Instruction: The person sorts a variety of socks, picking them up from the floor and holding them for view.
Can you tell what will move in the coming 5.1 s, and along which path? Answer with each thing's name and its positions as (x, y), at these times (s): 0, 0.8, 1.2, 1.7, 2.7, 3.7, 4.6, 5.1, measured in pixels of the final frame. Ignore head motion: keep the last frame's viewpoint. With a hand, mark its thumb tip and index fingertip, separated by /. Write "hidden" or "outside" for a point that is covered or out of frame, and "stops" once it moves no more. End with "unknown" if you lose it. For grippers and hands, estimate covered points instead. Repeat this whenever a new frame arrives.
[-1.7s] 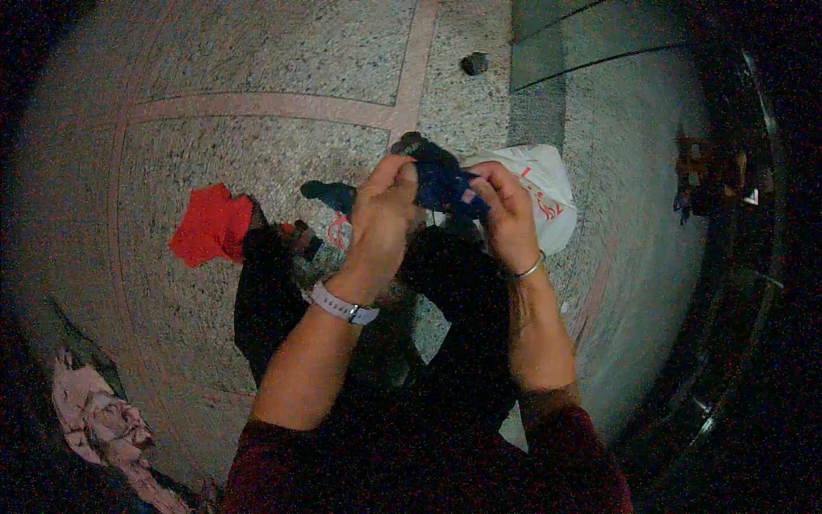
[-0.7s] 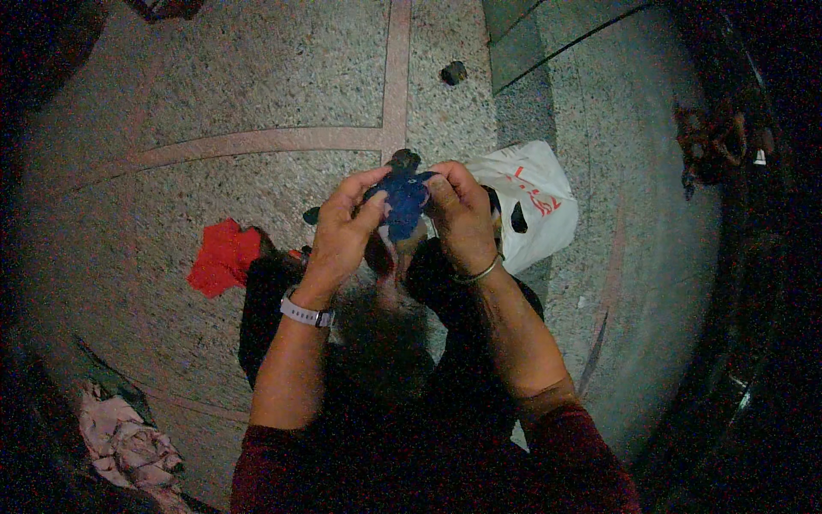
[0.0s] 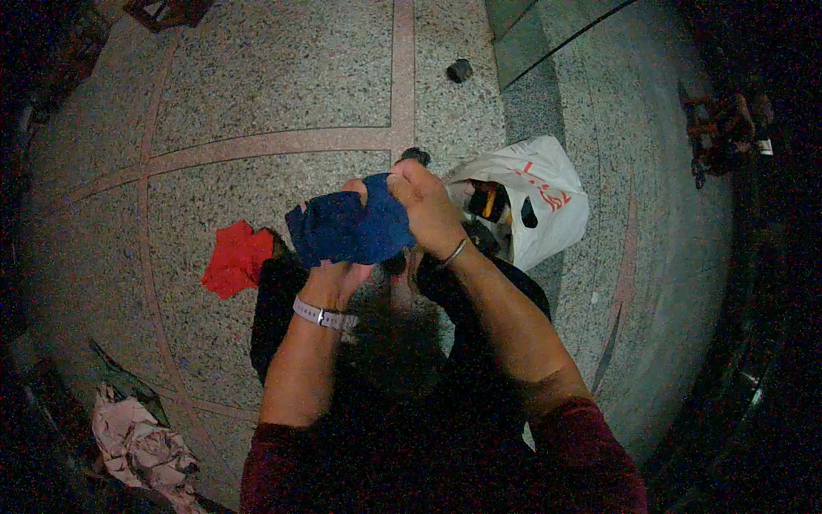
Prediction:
blue patterned sock: (337, 229) (345, 187) (331, 182) (346, 185) (365, 378) (351, 362) (388, 351) (370, 354)
blue patterned sock: hidden (420, 145) (430, 135) (441, 126) (482, 308) (417, 357) (474, 352) (458, 364)
left hand: (370, 206)/(369, 200) (297, 175)/(297, 184) (263, 185)/(259, 196) (290, 201)/(284, 193) (317, 393)/(307, 378) (319, 383)/(303, 361) (333, 369)/(337, 367) (361, 337)/(359, 330)
right hand: (388, 181)/(392, 184) (440, 135)/(437, 126) (449, 122)/(448, 120) (454, 118)/(449, 110) (497, 302)/(501, 292) (389, 332)/(385, 320) (469, 330)/(460, 331) (392, 353)/(391, 348)

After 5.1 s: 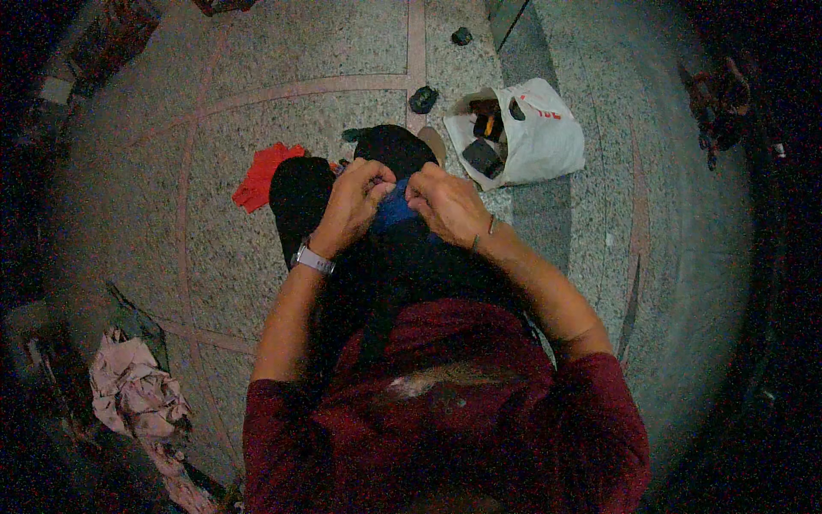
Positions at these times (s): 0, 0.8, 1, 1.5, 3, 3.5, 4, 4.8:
blue patterned sock: (396, 207) (414, 205) (415, 204) (415, 208) (399, 201) (399, 203) (404, 200) (412, 195)
blue patterned sock: (485, 222) (460, 240) (461, 239) (475, 237) (443, 221) (459, 213) (455, 213) (455, 204)
left hand: (387, 186)/(386, 179) (398, 185)/(392, 199) (401, 177)/(400, 191) (393, 181)/(395, 188) (382, 168)/(387, 163) (378, 167)/(381, 168) (379, 151)/(388, 148) (398, 143)/(398, 147)
right hand: (418, 202)/(417, 196) (428, 205)/(444, 208) (430, 201)/(445, 207) (436, 199)/(441, 205) (407, 178)/(416, 174) (427, 174)/(436, 172) (427, 172)/(435, 166) (431, 142)/(422, 143)

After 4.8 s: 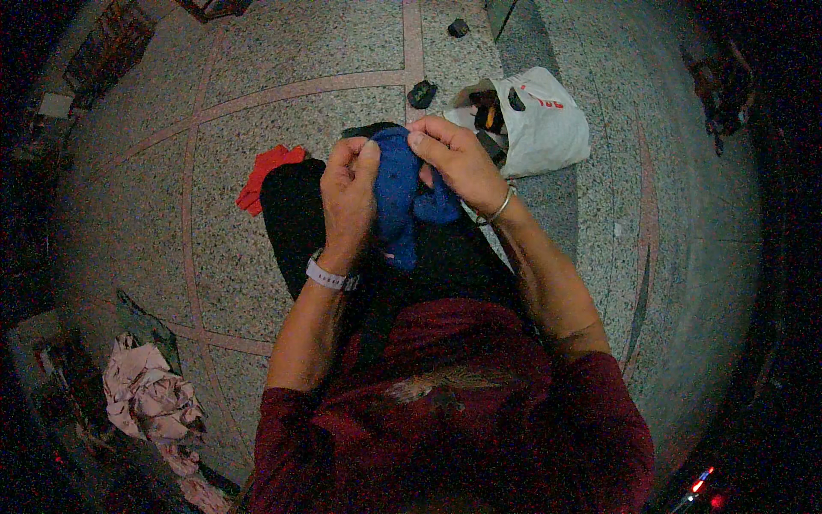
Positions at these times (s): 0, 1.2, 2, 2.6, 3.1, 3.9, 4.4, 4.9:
blue patterned sock: (396, 195) (401, 177) (381, 109) stops
blue patterned sock: (438, 203) (436, 152) (435, 168) (426, 160) (439, 168) (345, 147) (367, 153) (369, 151)
left hand: (374, 145)/(377, 148) (403, 207)/(382, 176) (418, 165)/(405, 149) (398, 165)/(398, 164) (413, 184)/(403, 172) (330, 123)/(330, 113) (353, 153)/(352, 143) (357, 172)/(360, 167)
right hand: (410, 142)/(403, 142) (391, 112)/(401, 116) (439, 125)/(427, 109) (454, 121)/(446, 112) (493, 86)/(488, 92) (367, 224)/(355, 215) (376, 155)/(381, 147) (384, 161)/(390, 159)

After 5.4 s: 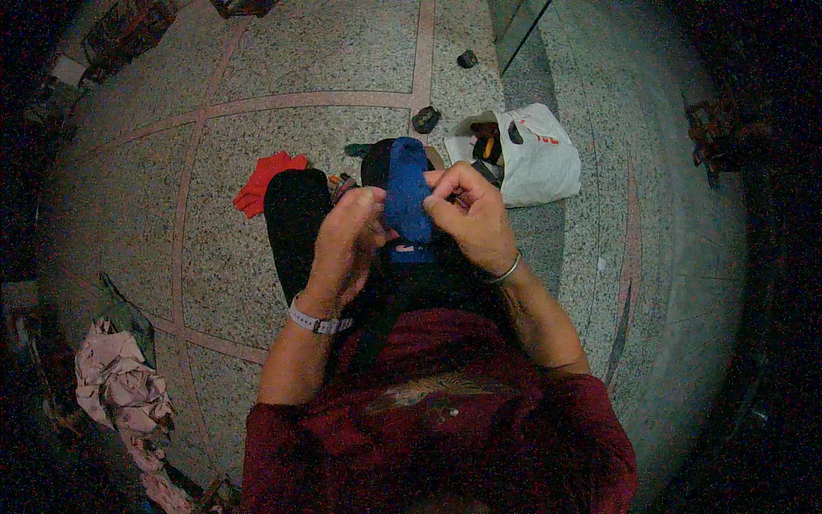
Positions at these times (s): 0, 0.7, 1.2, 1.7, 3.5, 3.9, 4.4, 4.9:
blue patterned sock: (407, 211) (399, 226) (407, 236) (411, 238) (430, 215) (407, 209) stops
left hand: (377, 196)/(387, 198) (380, 218)/(369, 209) (385, 226)/(382, 208) (385, 221)/(384, 208) (418, 239)/(409, 233) (402, 229)/(397, 225) (409, 247)/(396, 244) (410, 284)/(418, 254)
right hand: (426, 203)/(435, 196) (415, 211)/(413, 200) (429, 204)/(432, 198) (421, 205)/(423, 198) (441, 143)/(442, 152) (407, 141)/(418, 150) (402, 149)/(416, 154) (414, 149)/(414, 142)

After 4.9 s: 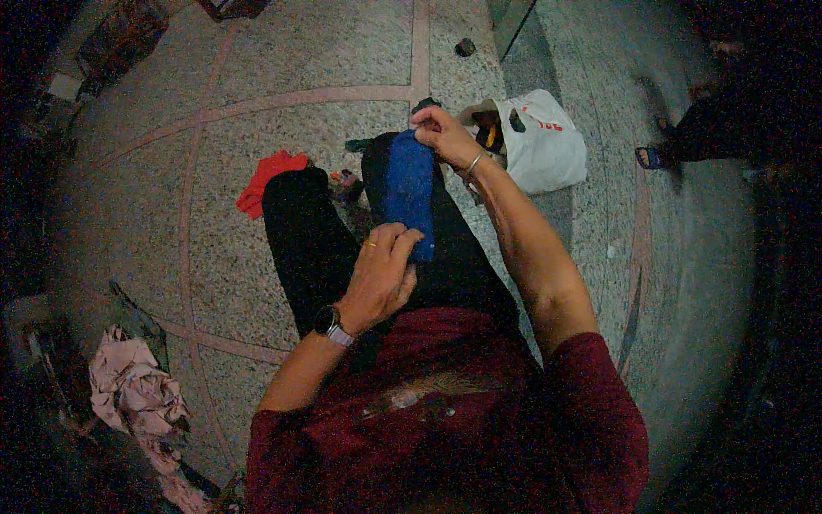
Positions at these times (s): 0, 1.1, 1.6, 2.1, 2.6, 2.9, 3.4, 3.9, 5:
blue patterned sock: (410, 190) (366, 168) (365, 174) (368, 197) (360, 201) (344, 193) (351, 176) (356, 166) (298, 133)
left hand: (411, 268)/(417, 235) (295, 166)/(307, 168) (312, 180)/(307, 175) (314, 211)/(309, 204) (296, 212)/(290, 210) (286, 214)/(274, 205) (354, 212)/(341, 172) (331, 188)/(320, 163) (259, 143)/(246, 146)
right hand: (413, 131)/(413, 124) (415, 134)/(422, 144) (421, 135)/(421, 139) (425, 158)/(425, 153) (418, 163)/(421, 162) (392, 161)/(397, 155) (372, 151)/(378, 146) (381, 145)/(387, 141) (340, 109)/(345, 99)

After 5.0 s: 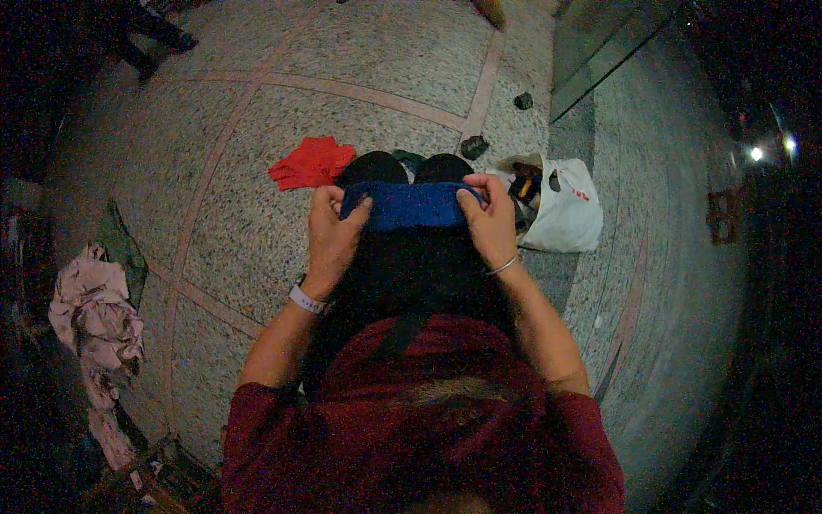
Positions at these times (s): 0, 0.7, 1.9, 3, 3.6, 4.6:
blue patterned sock: (414, 206) (412, 200) (428, 252) (426, 265) (426, 255) (434, 234)
left hand: (366, 201)/(347, 199) (409, 202)/(410, 188) (409, 224)/(408, 241) (408, 275)/(411, 248) (396, 248)/(414, 237) (403, 229)/(412, 218)
right hand: (462, 194)/(467, 182) (415, 218)/(423, 188) (426, 254)/(429, 232) (491, 252)/(479, 237) (464, 271)/(466, 250) (479, 251)/(483, 236)

